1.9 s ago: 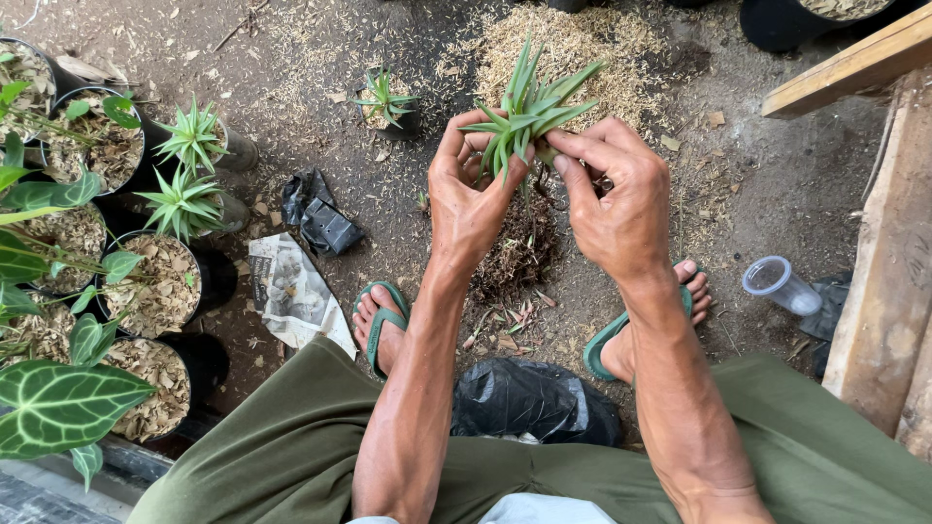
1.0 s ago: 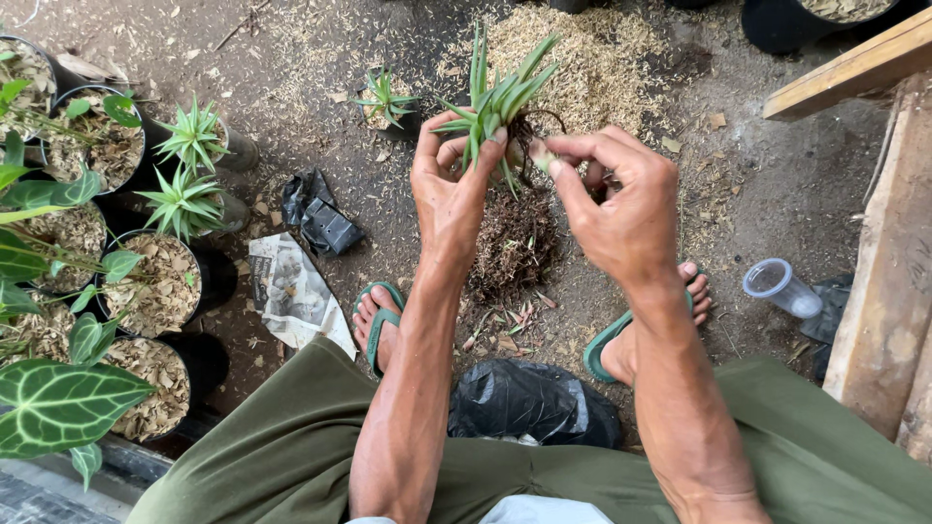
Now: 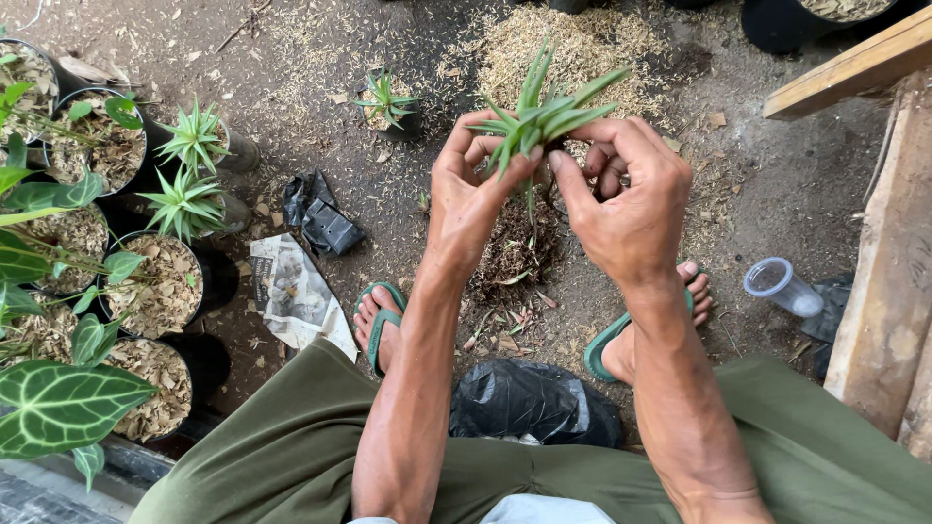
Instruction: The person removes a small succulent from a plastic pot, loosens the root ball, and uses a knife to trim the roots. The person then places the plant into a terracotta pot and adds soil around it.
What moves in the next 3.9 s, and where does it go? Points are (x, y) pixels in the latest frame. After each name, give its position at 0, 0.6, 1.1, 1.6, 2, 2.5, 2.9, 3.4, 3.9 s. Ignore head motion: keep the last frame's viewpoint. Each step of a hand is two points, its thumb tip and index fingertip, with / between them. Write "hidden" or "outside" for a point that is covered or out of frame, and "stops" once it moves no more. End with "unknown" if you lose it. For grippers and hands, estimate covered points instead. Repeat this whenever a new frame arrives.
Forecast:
green spiky succulent with roots: (530, 125) (530, 124) (527, 123) (502, 113) (520, 123) (522, 124) (498, 114) (503, 117) (525, 121)
left hand: (531, 155)/(512, 116) (535, 156)/(508, 115) (537, 156)/(506, 116) (508, 137)/(482, 112) (527, 144)/(498, 123) (530, 148)/(501, 123) (508, 139)/(480, 117) (516, 141)/(486, 113) (526, 156)/(505, 115)
right hand: (558, 156)/(568, 136) (566, 155)/(575, 153) (548, 156)/(559, 148) (549, 218)/(557, 205) (539, 167)/(556, 149) (547, 159)/(555, 148) (544, 221)/(558, 225) (586, 148)/(590, 142) (641, 114)/(619, 111)

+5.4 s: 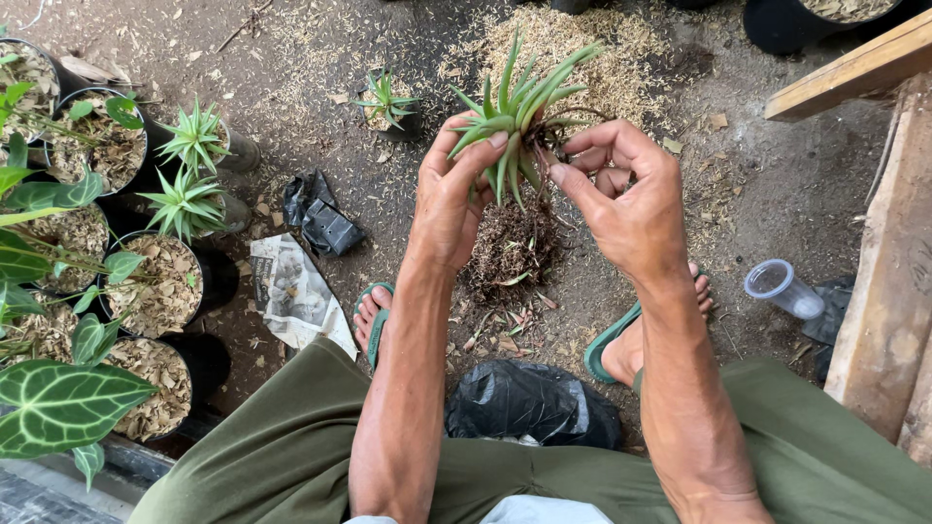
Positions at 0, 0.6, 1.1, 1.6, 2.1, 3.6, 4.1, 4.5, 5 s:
green spiky succulent with roots: (514, 127) (516, 130) (516, 131) (489, 122) (517, 131) (532, 147) (550, 163) (563, 173) (564, 114)
small thin metal knife: hidden hidden hidden hidden (664, 211) (654, 206) (647, 218) (633, 232) (575, 225)
withered tan leaf: hidden hidden (551, 165) (574, 215) (532, 303) stops
left hand: (495, 140)/(488, 122) (488, 144)/(492, 125) (487, 144)/(493, 123) (462, 136)/(470, 120) (508, 171)/(495, 118) (517, 177)/(510, 138) (522, 203)/(533, 139) (532, 210)/(555, 151) (510, 139)/(480, 114)
right hand: (557, 173)/(567, 150) (557, 183)/(552, 147) (562, 183)/(551, 148) (591, 229)/(582, 202) (648, 122)/(612, 141) (612, 168)/(598, 152) (660, 158)/(608, 170) (607, 185)/(589, 179) (585, 150)/(582, 122)

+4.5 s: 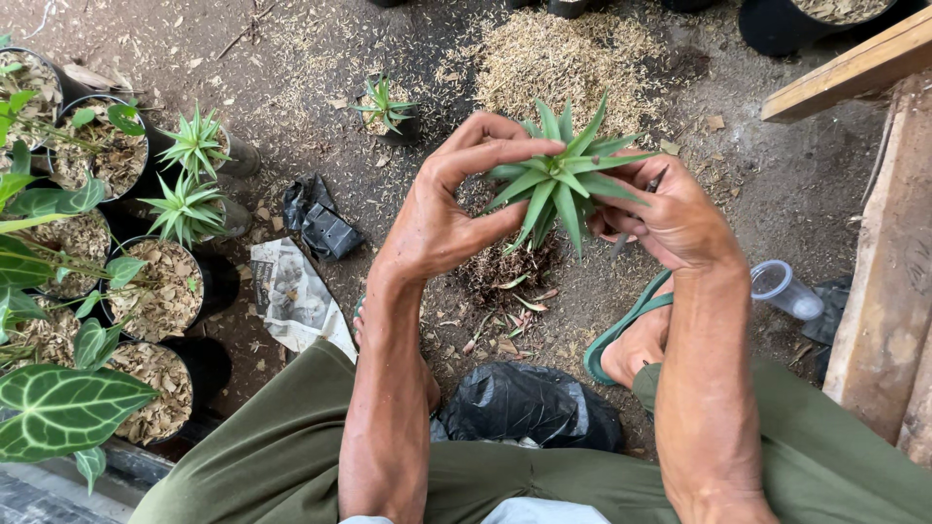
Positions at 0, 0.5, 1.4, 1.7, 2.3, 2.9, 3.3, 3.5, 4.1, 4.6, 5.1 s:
green spiky succulent with roots: (559, 170) (560, 111) (506, 114) (506, 113) (512, 118) (509, 121) (509, 123) (498, 118) (484, 111) (521, 128) (534, 129)
small thin metal knife: (631, 229) (572, 223) (592, 201) (597, 204) hidden hidden hidden hidden hidden hidden hidden
withered pinkish-brown leaf: hidden hidden hidden hidden hidden hidden hidden hidden (537, 284) (547, 322) (547, 322)
left hand: (528, 208)/(550, 149) (506, 137)/(475, 112) (504, 139)/(457, 104) (497, 139)/(462, 110) (502, 143)/(468, 114) (493, 142)/(467, 119) (489, 141)/(468, 121) (480, 135)/(462, 117) (461, 127)/(452, 108) (507, 149)/(479, 120) (527, 151)/(495, 124)
right hand: (604, 182)/(585, 176) (581, 147)/(577, 119) (530, 165)/(531, 135) (533, 175)/(531, 147) (544, 168)/(539, 138) (539, 169)/(537, 142) (542, 167)/(535, 137) (539, 174)/(533, 131) (552, 253)/(542, 239) (540, 161)/(553, 144) (548, 156)/(561, 147)

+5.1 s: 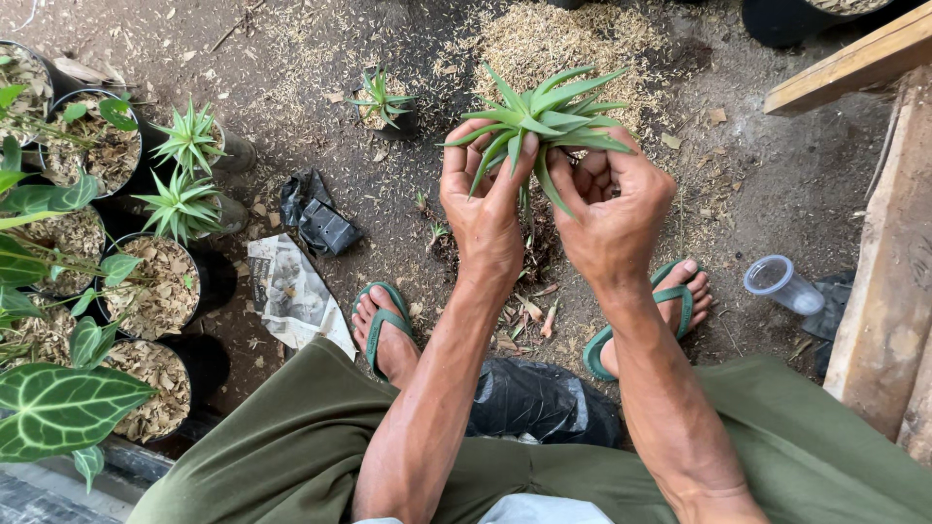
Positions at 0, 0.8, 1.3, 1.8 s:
green spiky succulent with roots: (534, 124) (534, 125) (496, 111) (523, 123)
left hand: (527, 146)/(494, 119) (525, 147)/(493, 117) (470, 133)/(471, 110) (498, 140)/(490, 118)
right hand: (549, 151)/(562, 142) (576, 143)/(581, 146) (539, 189)/(552, 161) (527, 165)/(540, 157)

